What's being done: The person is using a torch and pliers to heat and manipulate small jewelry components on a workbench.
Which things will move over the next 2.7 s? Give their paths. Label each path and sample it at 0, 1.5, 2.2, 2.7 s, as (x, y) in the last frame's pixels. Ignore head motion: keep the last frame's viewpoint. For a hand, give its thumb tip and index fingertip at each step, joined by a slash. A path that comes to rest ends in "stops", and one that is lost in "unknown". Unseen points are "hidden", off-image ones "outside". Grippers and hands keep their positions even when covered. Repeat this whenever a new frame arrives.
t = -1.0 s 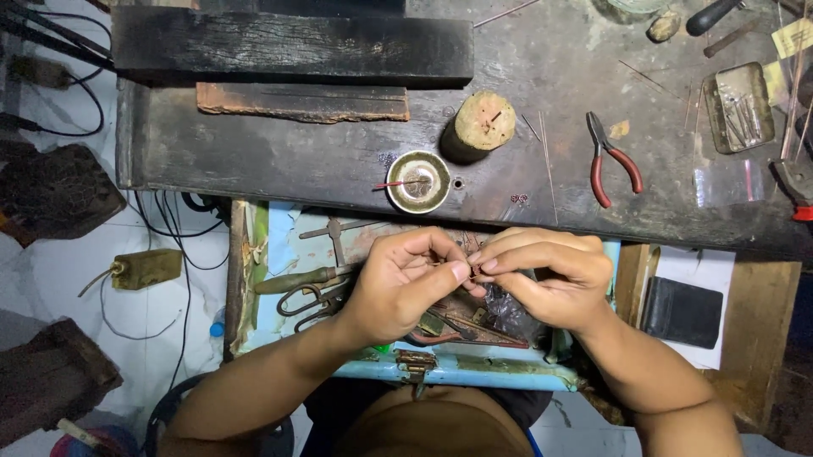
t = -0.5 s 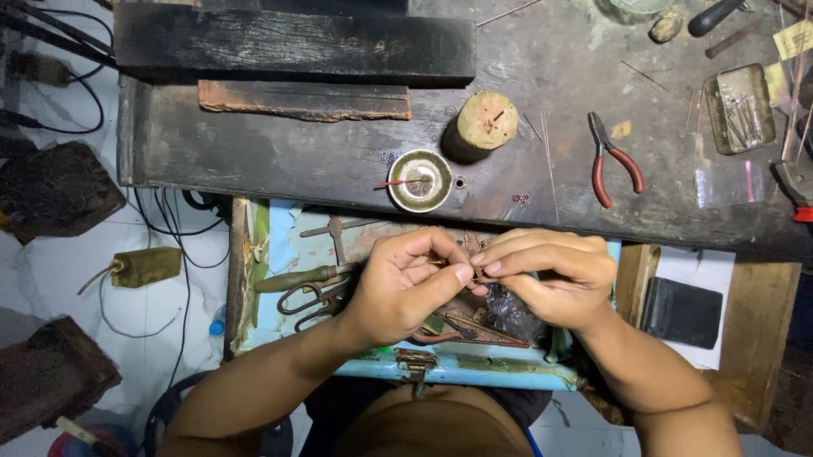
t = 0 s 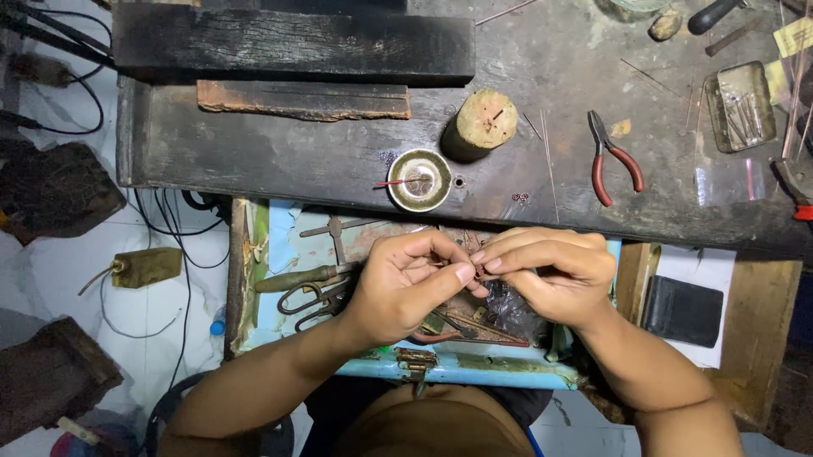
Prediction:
small copper jewelry piece: (480, 269) (513, 207) (487, 241) (486, 275)
left hand: (472, 272)/(475, 273) (462, 351)/(470, 333) (477, 289)/(493, 286) (474, 297)/(481, 280)
right hand: (485, 264)/(492, 273) (521, 226)/(531, 205) (507, 261)/(524, 226) (488, 285)/(494, 270)

